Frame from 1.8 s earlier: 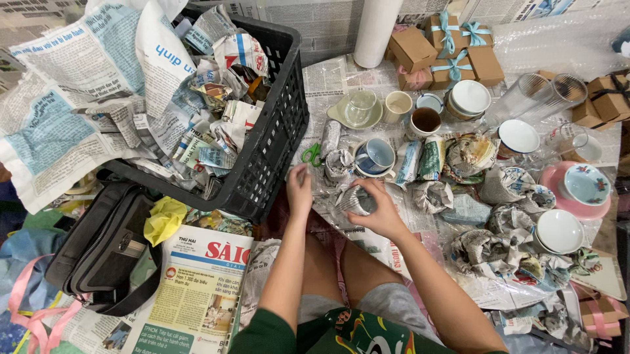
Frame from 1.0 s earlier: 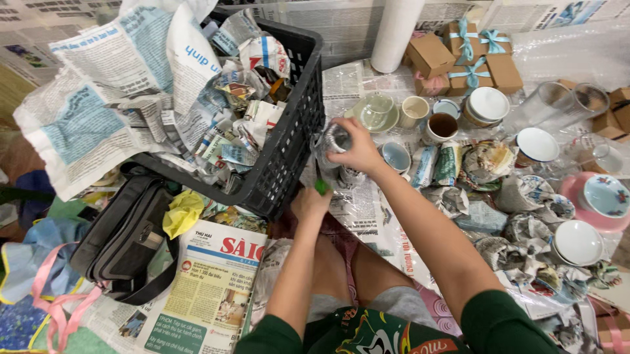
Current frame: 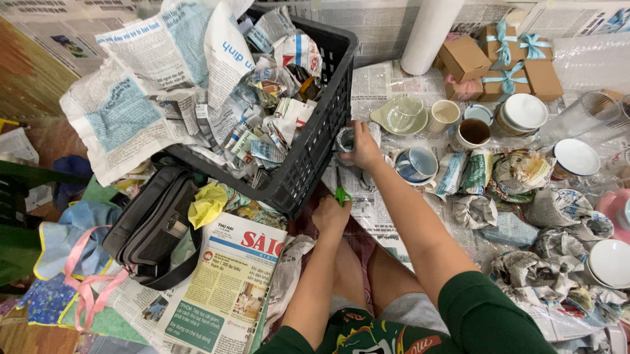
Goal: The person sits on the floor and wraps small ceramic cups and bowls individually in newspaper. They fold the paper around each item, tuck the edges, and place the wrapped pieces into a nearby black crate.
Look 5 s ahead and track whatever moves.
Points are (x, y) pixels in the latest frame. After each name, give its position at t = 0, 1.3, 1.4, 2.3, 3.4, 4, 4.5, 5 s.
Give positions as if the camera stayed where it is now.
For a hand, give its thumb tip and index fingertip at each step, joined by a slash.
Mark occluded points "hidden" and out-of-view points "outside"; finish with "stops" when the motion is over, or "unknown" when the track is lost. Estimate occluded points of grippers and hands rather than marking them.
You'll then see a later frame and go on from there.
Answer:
green scissors: (341, 194) (441, 241) (444, 246) (377, 226) hidden (209, 252) stops
newspaper sheet with blue stripe: (266, 153) (266, 153) (266, 153) (266, 153) (266, 153) (256, 138) (274, 118) (376, 187)
left hand: (349, 199)/(333, 202) (391, 225)/(373, 205) (379, 205)/(359, 189) (363, 246)/(362, 238) (218, 213)/(206, 201) (249, 148)/(234, 129) (231, 145)/(224, 144) (379, 220)/(353, 159)
right hand: (339, 156)/(349, 120) (448, 241)/(439, 235) (450, 245)/(441, 241) (387, 231)/(382, 220) (308, 207)/(303, 200) (273, 133)/(272, 128) (304, 112)/(299, 106) (400, 169)/(393, 163)

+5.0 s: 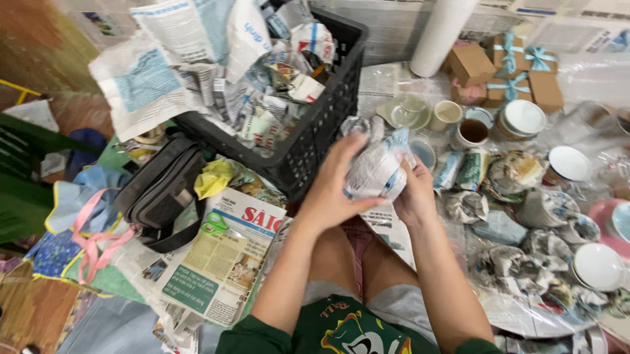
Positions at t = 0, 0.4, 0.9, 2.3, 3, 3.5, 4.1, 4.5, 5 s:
newspaper sheet with blue stripe: (377, 169) (420, 208) (398, 216) (382, 211) (389, 236) (387, 240) (398, 240) (404, 240) (403, 236)
small white bowl: (598, 266) (598, 266) (598, 266) (598, 266) (598, 266) (598, 266) (598, 266) (599, 264) (578, 261)
left hand: (378, 196)/(359, 137) (390, 218)/(392, 199) (378, 203)/(386, 209) (355, 194)/(366, 195) (351, 196)/(349, 194) (355, 205)/(342, 189) (369, 224)/(365, 225) (382, 223)/(381, 219) (377, 215)/(379, 214)
right hand: (402, 157)/(396, 152) (442, 202)/(445, 192) (407, 249)/(418, 217) (406, 236)/(406, 227) (438, 237)/(449, 217) (391, 233)/(403, 209) (405, 227)/(419, 209) (612, 258)/(629, 255) (613, 272)/(617, 275)

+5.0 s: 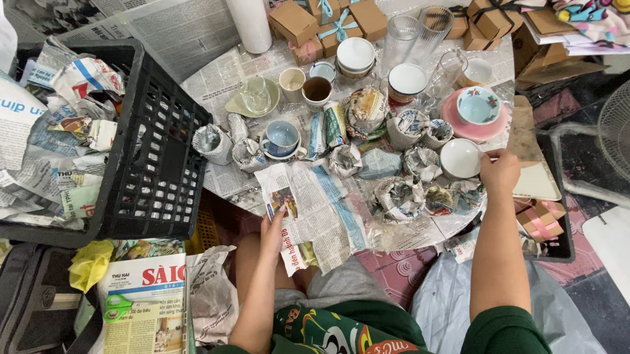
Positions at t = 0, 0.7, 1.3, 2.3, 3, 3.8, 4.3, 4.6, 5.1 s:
newspaper sheet with blue stripe: (315, 214) (311, 215) (303, 219) (318, 208) (299, 193) (297, 186) (312, 193) (311, 205) (302, 208)
small white bowl: (461, 158) (494, 139) (305, 209) (301, 213) hidden hidden hidden hidden hidden
left hand: (281, 210)/(285, 205) (274, 212)/(277, 206) (266, 220)/(274, 217) (294, 210)/(297, 208) (309, 242)/(293, 213) (297, 212)/(266, 195) (296, 211)/(293, 202) (297, 211)/(299, 201) (303, 234)/(303, 208)
right hand: (484, 156)/(488, 156) (522, 147)/(524, 141) (325, 204)/(322, 198) (345, 236)/(360, 216) (320, 204)/(312, 196) (307, 210)/(305, 202) (308, 204)/(339, 175) (316, 209)/(323, 194) (314, 208)/(319, 192)

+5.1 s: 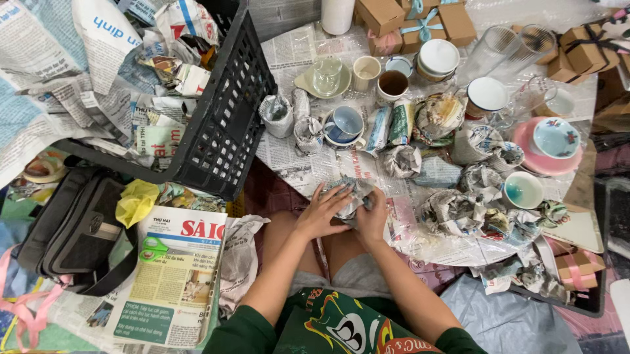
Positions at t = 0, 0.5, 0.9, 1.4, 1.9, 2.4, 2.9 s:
newspaper sheet with blue stripe: (349, 199) (345, 199) (350, 197) (350, 197) (350, 198) (352, 200) (364, 187)
left hand: (345, 224)/(352, 199) (340, 211)/(342, 191) (337, 208)/(344, 191) (335, 213)/(342, 194) (342, 199)/(331, 180) (344, 202)/(337, 189) (364, 192)/(348, 170)
right hand: (361, 202)/(371, 187) (355, 210)/(352, 198) (359, 208)/(359, 193) (365, 211)/(357, 202) (359, 213)/(360, 207) (364, 206)/(376, 199) (373, 191)/(378, 181)

